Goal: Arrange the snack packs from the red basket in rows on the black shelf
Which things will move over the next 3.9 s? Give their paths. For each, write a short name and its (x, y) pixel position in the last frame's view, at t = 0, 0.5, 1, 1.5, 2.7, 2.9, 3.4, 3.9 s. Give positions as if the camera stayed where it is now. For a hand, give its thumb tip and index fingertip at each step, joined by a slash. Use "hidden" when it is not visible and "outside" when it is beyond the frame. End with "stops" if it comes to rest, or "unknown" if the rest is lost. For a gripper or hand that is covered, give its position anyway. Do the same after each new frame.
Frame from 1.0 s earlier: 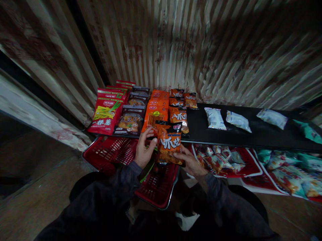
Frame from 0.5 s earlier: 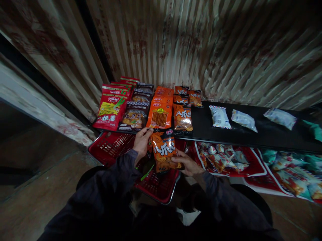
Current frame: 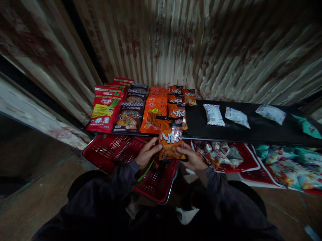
orange and black snack pack: (171, 141) (172, 140) (182, 124) (199, 103) (191, 104) stops
left hand: (164, 145)/(166, 139) (169, 149)/(170, 140) (182, 135)/(175, 127) (196, 110)/(189, 101) (197, 110)/(186, 102) (197, 112)/(187, 103) (194, 112)/(187, 105) (194, 114)/(191, 107)
right hand: (176, 149)/(171, 140) (178, 147)/(173, 139) (192, 137)/(186, 128) (205, 110)/(203, 107) (195, 113)/(195, 109) (194, 114)/(194, 110) (196, 115)/(195, 107) (196, 117)/(195, 110)

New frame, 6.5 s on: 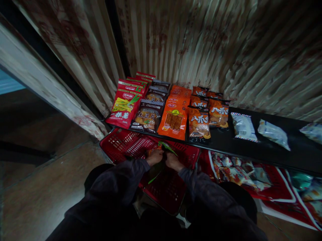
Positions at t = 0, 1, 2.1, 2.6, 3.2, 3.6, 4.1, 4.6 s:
orange and black snack pack: hidden (158, 147) (165, 166) (171, 167) (179, 162) (179, 156) (180, 157) (196, 146)
left hand: (160, 156)/(165, 153) (155, 152)/(157, 145) (168, 155)/(171, 154) (173, 155)/(176, 151) (180, 151)/(179, 146) (178, 144)/(175, 139) (177, 142)/(174, 139) (189, 155)/(186, 150)

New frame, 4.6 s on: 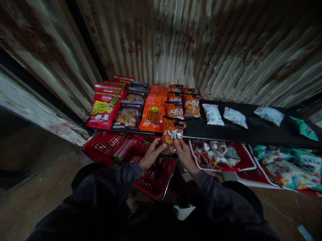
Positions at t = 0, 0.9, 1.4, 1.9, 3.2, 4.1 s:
orange and black snack pack: (173, 136) (170, 134) (171, 134) (170, 133) (168, 137) (166, 146)
left hand: (166, 144)/(166, 141) (166, 143)/(166, 138) (164, 141)/(160, 129) (162, 142)/(161, 133) (162, 139)/(171, 140) (161, 138)/(169, 142)
right hand: (175, 140)/(170, 140) (181, 140)/(174, 138) (180, 141)/(172, 138) (178, 143)/(174, 137) (175, 150)/(169, 143) (177, 141)/(170, 140)

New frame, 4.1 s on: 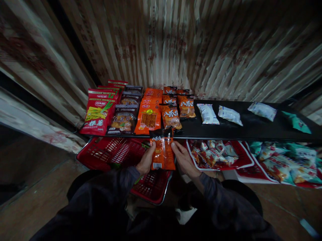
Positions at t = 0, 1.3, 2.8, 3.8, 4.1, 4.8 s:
orange and black snack pack: (163, 149) (160, 152) (164, 157) (177, 144) (176, 141) (168, 131)
left hand: (156, 141)/(165, 144) (152, 133)/(151, 133) (161, 140)/(161, 139) (170, 157)/(170, 145) (168, 155)/(167, 141) (164, 147)/(162, 137)
right hand: (172, 143)/(166, 143) (164, 153)/(160, 146) (173, 138)/(172, 136) (190, 128)/(190, 127) (190, 129)/(187, 132) (172, 149)/(172, 135)

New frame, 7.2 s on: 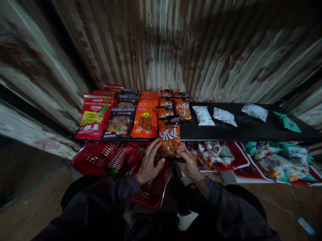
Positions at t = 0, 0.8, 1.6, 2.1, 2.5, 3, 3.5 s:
orange and black snack pack: (171, 138) (174, 125) (184, 117) stops
left hand: (163, 158)/(163, 143) (170, 142)/(170, 131) (188, 129)/(183, 117) stops
right hand: (176, 150)/(172, 138) (184, 136)/(180, 125) (194, 120)/(192, 116) (191, 120)/(189, 117) stops

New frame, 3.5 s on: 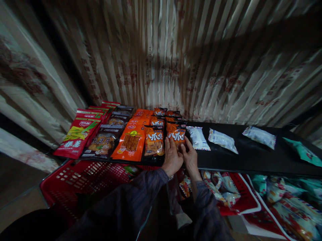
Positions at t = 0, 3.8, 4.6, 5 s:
orange and black snack pack: (176, 137) (179, 145) stops
right hand: (182, 144)/(183, 137) (175, 115)/(177, 117) unknown

